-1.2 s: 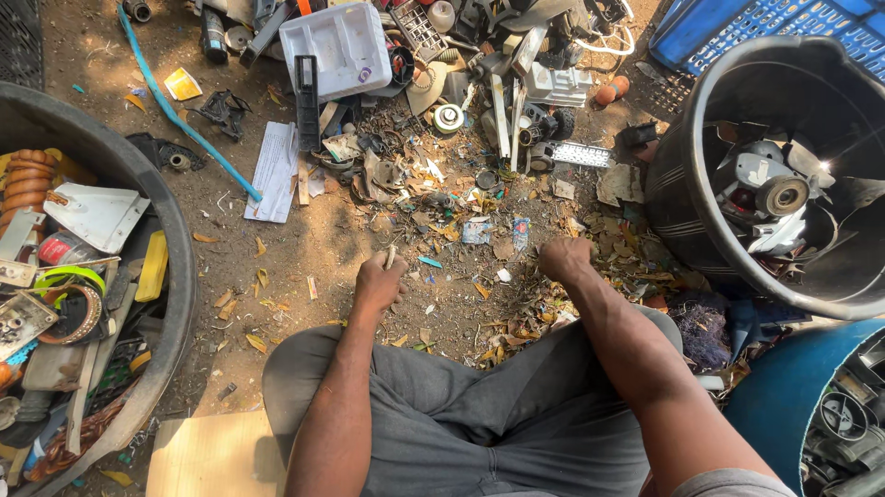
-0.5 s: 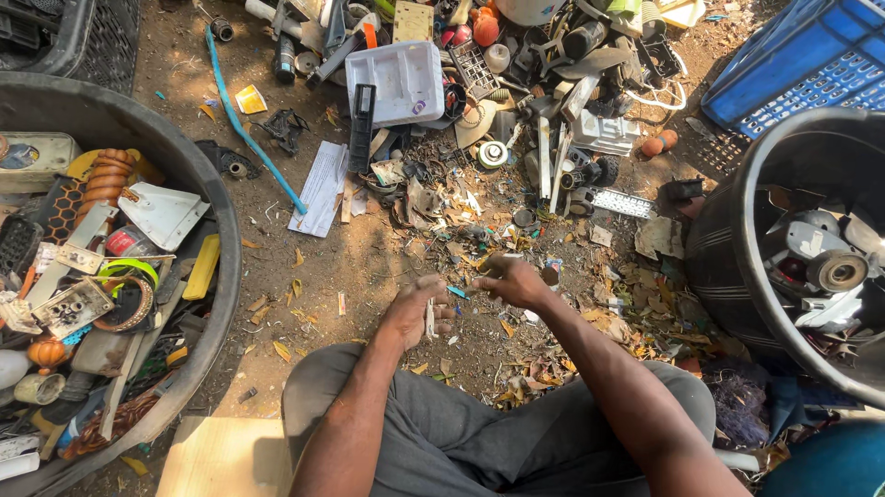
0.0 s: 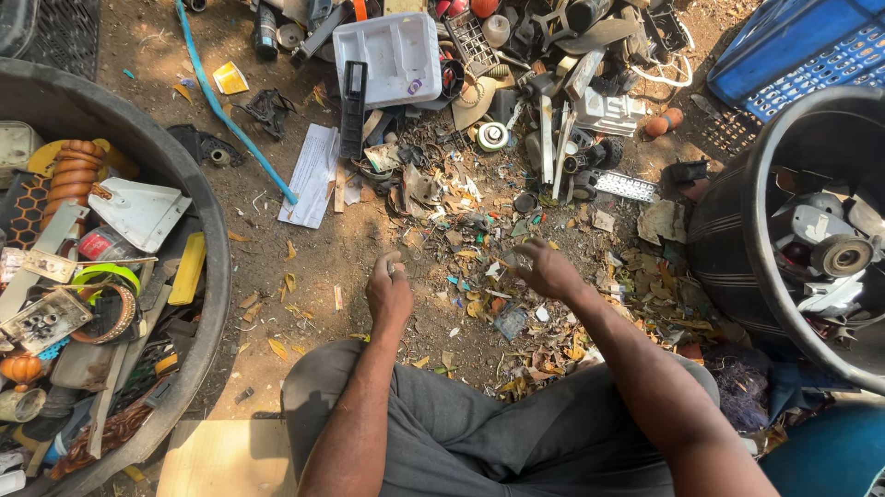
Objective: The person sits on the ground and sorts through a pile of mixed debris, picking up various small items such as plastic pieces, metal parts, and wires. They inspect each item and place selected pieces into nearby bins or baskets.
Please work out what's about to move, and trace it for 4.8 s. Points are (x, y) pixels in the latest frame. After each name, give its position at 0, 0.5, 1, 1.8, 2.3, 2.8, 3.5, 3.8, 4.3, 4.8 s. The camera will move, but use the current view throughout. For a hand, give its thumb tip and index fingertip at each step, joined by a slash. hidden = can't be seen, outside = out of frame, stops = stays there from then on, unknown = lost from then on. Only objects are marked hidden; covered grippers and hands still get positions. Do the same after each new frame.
handful of small plastic scraps: (393, 269) (419, 312) (422, 299) (413, 300) (413, 301) (411, 299) (410, 296) (413, 297) (407, 290) (413, 295)
left hand: (397, 270)/(396, 257) (427, 268)/(431, 267) (427, 275)/(434, 269) (413, 265)/(422, 272) (410, 260)/(421, 269) (414, 268)/(418, 267) (412, 265)/(417, 267) (416, 266)/(420, 270) (405, 258)/(416, 265) (413, 267)/(422, 268)
right hand: (512, 271)/(512, 255) (527, 255)/(530, 256) (509, 269)/(508, 263) (470, 268)/(470, 264) (512, 266)/(520, 272) (470, 253)/(473, 245) (527, 237)/(529, 237) (509, 226)/(514, 232) (450, 271)/(451, 258) (548, 224)/(552, 225)

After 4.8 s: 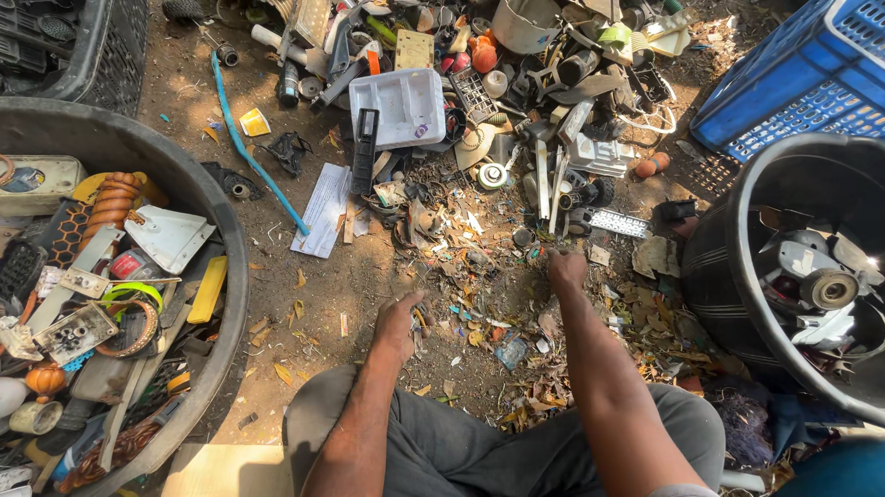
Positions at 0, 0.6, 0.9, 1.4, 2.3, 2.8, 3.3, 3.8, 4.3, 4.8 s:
handful of small plastic scraps: (416, 320) (414, 316) (412, 316) (310, 298) hidden hidden hidden hidden hidden hidden
small green plastic piece: hidden hidden hidden hidden (504, 346) (353, 450) (125, 382) stops
left hand: (417, 293)/(426, 294) (414, 284)/(425, 291) (409, 284)/(421, 291) (247, 292)/(283, 269) (437, 342)/(441, 341) (382, 321)/(387, 318) (418, 313)/(419, 307) (416, 317)/(417, 310) (418, 315)/(420, 320) (413, 310)/(420, 314)
right hand: (549, 254)/(553, 255) (504, 265)/(501, 270) (459, 281)/(458, 269) (502, 333)/(501, 321) (522, 332)/(498, 329) (396, 479)/(386, 424) (446, 317)/(461, 281) (473, 306)/(477, 302) (469, 306)/(470, 302) (449, 298)/(452, 294)

